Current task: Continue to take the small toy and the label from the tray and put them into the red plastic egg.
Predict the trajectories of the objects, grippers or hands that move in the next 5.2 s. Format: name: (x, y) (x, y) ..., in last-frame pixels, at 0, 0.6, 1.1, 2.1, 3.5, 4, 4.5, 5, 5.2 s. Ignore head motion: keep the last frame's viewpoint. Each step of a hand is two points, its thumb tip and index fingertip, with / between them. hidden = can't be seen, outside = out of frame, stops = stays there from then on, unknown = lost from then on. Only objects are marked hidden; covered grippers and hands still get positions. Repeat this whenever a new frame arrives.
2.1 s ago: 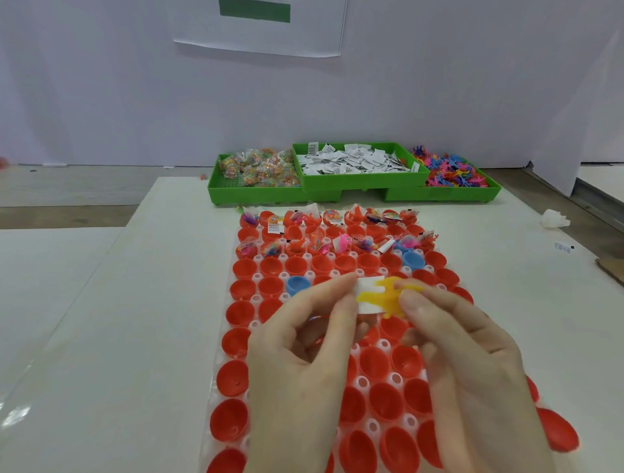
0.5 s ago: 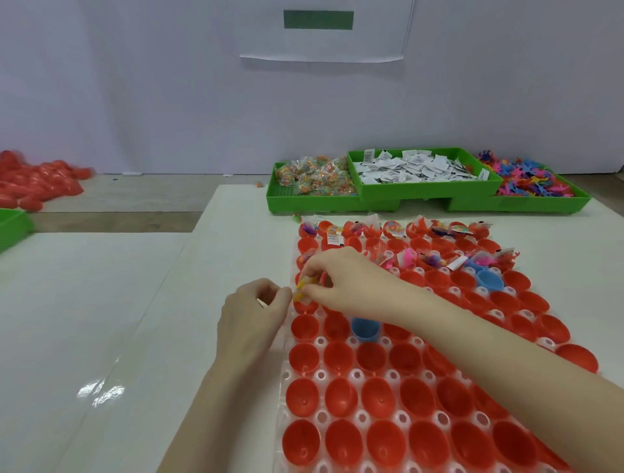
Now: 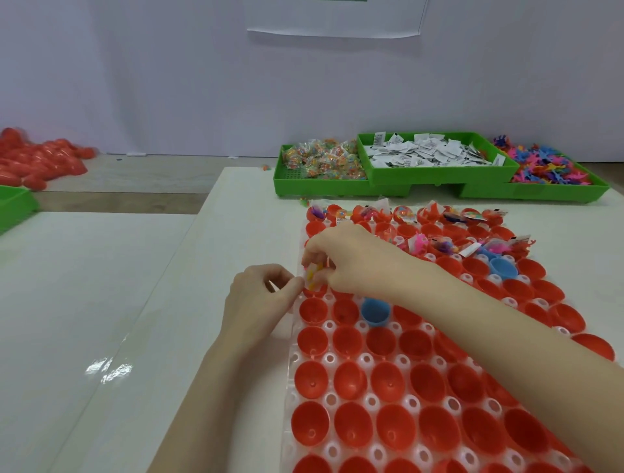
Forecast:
clear candy packet: hidden hidden hidden hidden (292, 153) (270, 204) (267, 209) (310, 204) (356, 191)
white paper label: hidden hidden hidden hidden hidden hidden (420, 158) (412, 125) (384, 179)
left hand: (300, 277)/(302, 292) (299, 277)/(300, 290) (301, 281)/(299, 295) (319, 158)/(318, 174) (299, 155)/(305, 160) (278, 200)/(281, 201) (276, 204)/(282, 207) (316, 200)/(331, 203) (370, 195)/(378, 192)
right hand: (311, 271)/(298, 265) (312, 268)/(298, 267) (307, 282)/(302, 270) (537, 165)/(531, 169) (549, 122)/(566, 134) (405, 167)/(426, 163) (415, 155)/(418, 157) (402, 135)/(446, 142) (383, 191)/(414, 211)

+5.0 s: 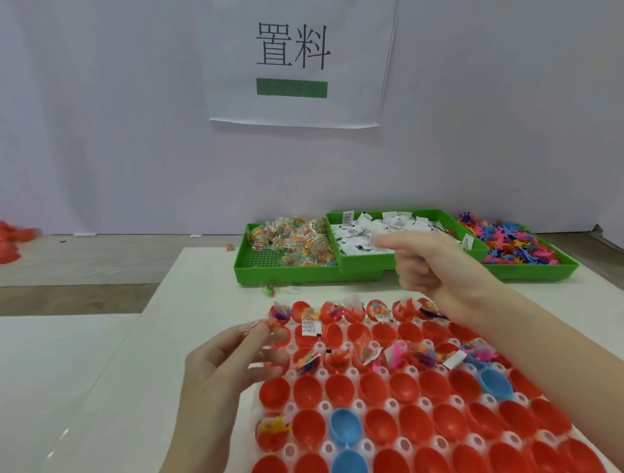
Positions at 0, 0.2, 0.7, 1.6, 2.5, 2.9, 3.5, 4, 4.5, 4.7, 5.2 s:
blue plastic toy: hidden hidden (428, 400) (356, 397) (310, 375) (309, 421) (314, 414) (315, 425) (307, 427) (306, 440) (314, 439)
clear candy packet: (261, 327) (311, 332) (336, 383) (325, 392) (295, 385) hidden hidden hidden hidden hidden (301, 436)
white paper label: (374, 234) (342, 331) (351, 395) (329, 411) hidden hidden hidden hidden hidden hidden hidden
left hand: (270, 321)/(288, 326) (328, 341)/(339, 332) (357, 399)/(391, 399) (344, 403)/(378, 429) (269, 365)/(264, 365) (304, 438)/(298, 430) (298, 441)/(294, 438) (304, 437)/(296, 438) (294, 443)/(283, 427) (292, 457)/(279, 434) (266, 283)/(265, 283)
right hand: (365, 242)/(414, 257) (342, 351)/(383, 377) (339, 396)/(365, 426) (343, 448)/(365, 332) (300, 386)/(296, 379) (304, 423)/(278, 421) (298, 422)/(286, 416) (331, 414)/(291, 430) (297, 411)/(277, 402) (290, 423)/(272, 388) (521, 243)/(522, 253)

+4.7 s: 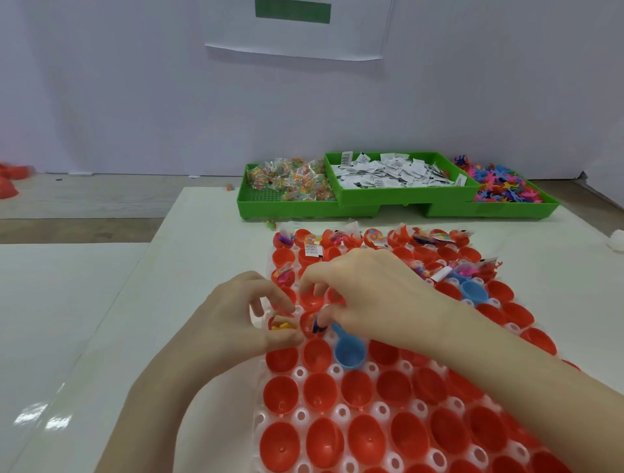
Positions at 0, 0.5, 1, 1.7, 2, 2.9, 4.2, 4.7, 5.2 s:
pink plastic toy: hidden hidden hidden hidden hidden hidden hidden (429, 234) (395, 276)
white printed label: hidden hidden hidden hidden hidden (430, 161) hidden (362, 250) (382, 282)
clear candy packet: hidden hidden hidden (279, 166) (296, 155) (299, 245) hidden hidden hidden
left hand: (308, 334)/(297, 315) (280, 197)/(279, 199) (309, 188)/(290, 186) (274, 177)/(278, 168) (297, 151)/(296, 148) (298, 244)/(302, 241) unknown
right hand: (306, 308)/(289, 283) (518, 171)/(518, 180) (475, 200)/(477, 193) (513, 177)/(508, 161) (424, 163)/(433, 162) (436, 149)/(436, 157) unknown

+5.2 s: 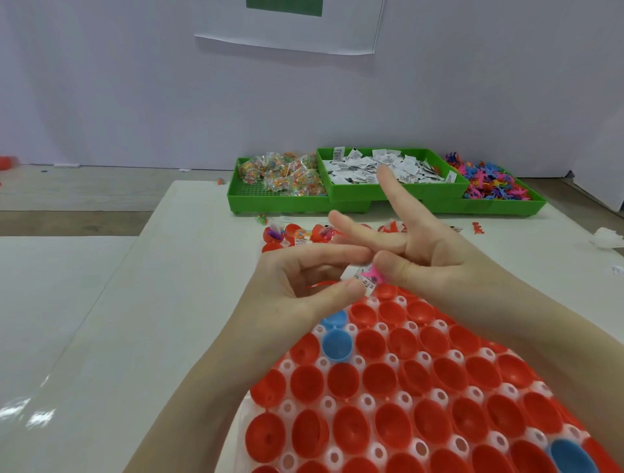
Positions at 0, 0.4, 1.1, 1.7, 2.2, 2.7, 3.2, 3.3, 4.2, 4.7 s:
pink plastic toy: (373, 273) (346, 265) (333, 278) (339, 300) (336, 310) (338, 310) stops
white printed label: (361, 279) (339, 272) (332, 263) (343, 294) (341, 297) (339, 301) (337, 305) (337, 305) hidden hidden
clear candy packet: hidden (354, 281) hidden hidden hidden hidden hidden hidden (339, 316) hidden
left hand: (372, 291)/(384, 253) (346, 269)/(356, 242) (336, 275)/(333, 235) (335, 305)/(329, 283) (341, 321)/(335, 302) (342, 312)/(338, 310) (344, 302)/(340, 301) (344, 301)/(341, 299) (340, 283)/(320, 289) (278, 182)/(273, 186)
right hand: (361, 258)/(371, 161) (334, 259)/(338, 262) (320, 282)/(322, 266) (334, 306)/(335, 305) (327, 322)/(319, 312) (327, 331)/(330, 302) (341, 306)/(328, 300) (343, 302)/(328, 302) (395, 247)/(403, 253) (498, 188)/(491, 186)

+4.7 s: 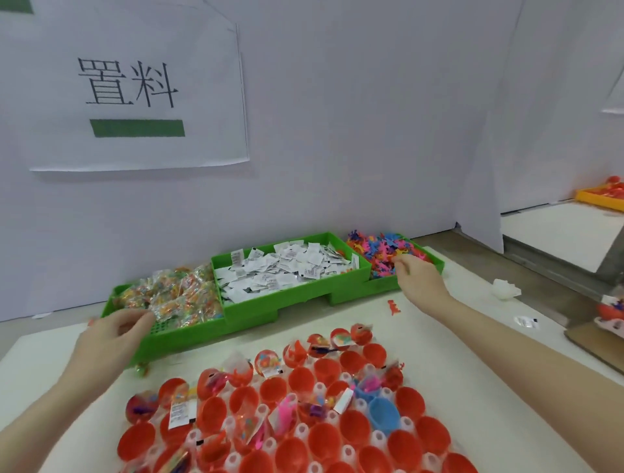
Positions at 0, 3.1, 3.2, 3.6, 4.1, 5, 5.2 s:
pink animal toy: hidden hidden hidden hidden hidden outside (327, 456)
white paper label: hidden (279, 264) (290, 268) (302, 256) (239, 317) outside outside
right hand: (397, 260)/(392, 257) (281, 256)/(287, 260) (286, 265)/(285, 268) (294, 250)/(297, 251) (246, 304)/(260, 335) (296, 427)/(239, 432) (300, 431)/(263, 391)

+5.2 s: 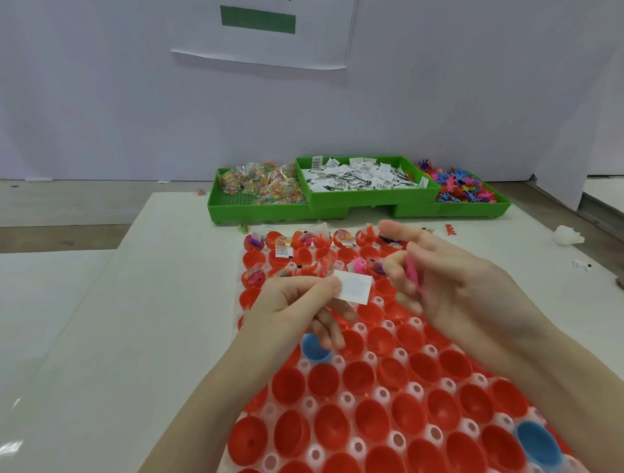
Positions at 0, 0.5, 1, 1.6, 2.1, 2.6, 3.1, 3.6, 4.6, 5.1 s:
pink animal toy: (411, 269) (403, 278) (370, 273) (349, 274) (355, 292) (338, 314) (343, 312) (347, 311) hidden hidden
white paper label: (352, 287) (355, 284) (353, 279) (341, 269) hidden hidden hidden hidden hidden hidden
clear candy packet: hidden hidden hidden hidden (354, 294) (349, 301) (344, 307) (340, 313) hidden hidden
left hand: (345, 280)/(361, 312) (344, 273)/(366, 309) (344, 268)/(364, 303) (350, 279)/(361, 292) (338, 300)/(328, 279) (350, 315)/(339, 309) (333, 304)/(330, 310) (331, 317)/(330, 328) (254, 186)/(257, 188) (273, 194)/(268, 196)
right hand: (396, 250)/(369, 226) (406, 252)/(375, 236) (385, 282)/(374, 261) (350, 275)/(342, 258) (355, 291)/(350, 291) (334, 306)/(327, 303) (349, 302)/(331, 302) (348, 312)/(331, 291) (449, 185)/(453, 188) (441, 184)/(448, 202)

